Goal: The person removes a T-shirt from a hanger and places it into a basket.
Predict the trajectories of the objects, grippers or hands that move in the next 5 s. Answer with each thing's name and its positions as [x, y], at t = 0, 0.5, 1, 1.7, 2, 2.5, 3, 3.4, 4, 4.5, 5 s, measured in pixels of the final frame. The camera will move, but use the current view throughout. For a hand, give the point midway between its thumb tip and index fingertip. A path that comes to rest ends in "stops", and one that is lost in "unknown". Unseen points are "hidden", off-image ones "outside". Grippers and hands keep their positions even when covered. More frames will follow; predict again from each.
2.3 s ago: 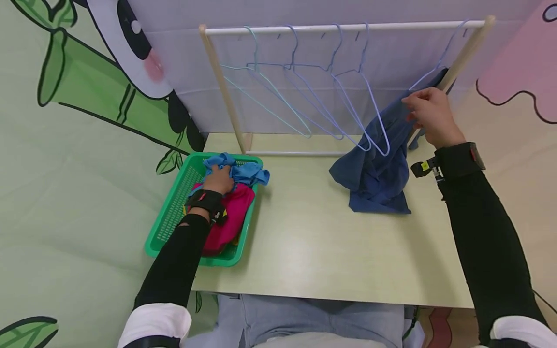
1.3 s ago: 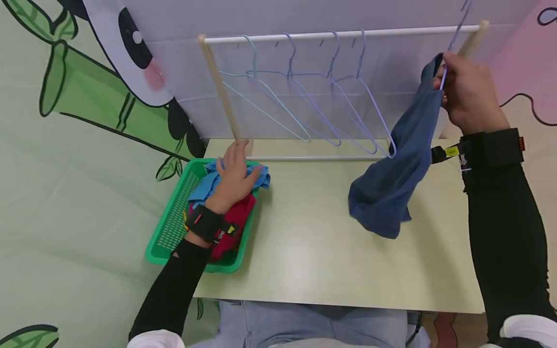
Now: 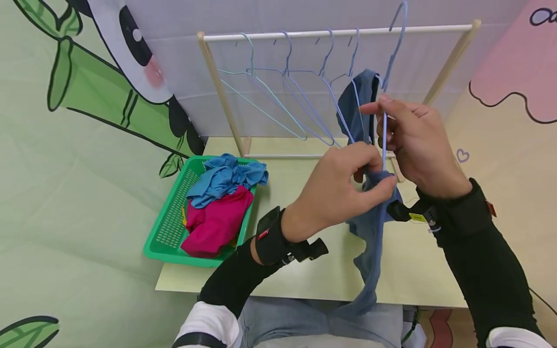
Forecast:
dark blue T-shirt: [370, 198] [376, 169] [375, 184] [363, 218] [358, 219] [357, 221] [357, 223] [358, 224] [351, 232] [302, 206] [229, 184]
blue wire hanger: [382, 133] [401, 136] [433, 145] [444, 103] [447, 94] [402, 89] [392, 106] stops
left hand: [374, 180] [391, 225] [386, 220] [369, 222] [365, 233] [363, 228] [358, 231] [358, 232] [348, 234] [289, 207] [213, 184]
right hand: [363, 105] [388, 97] [404, 96] [450, 66] [435, 52] [388, 59] [378, 83] [390, 88] [415, 111] [433, 127] [442, 125]

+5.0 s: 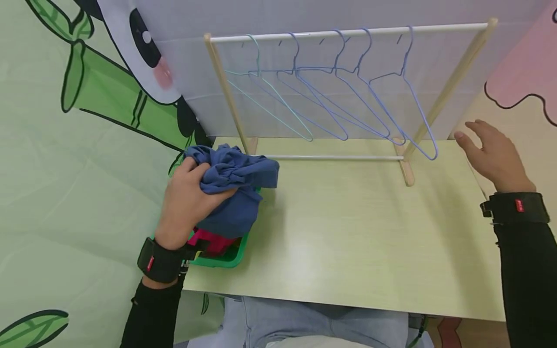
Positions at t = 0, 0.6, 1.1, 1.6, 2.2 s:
dark blue T-shirt: [231, 187] [222, 212] stops
left hand: [217, 185] [201, 212] [198, 234] unknown

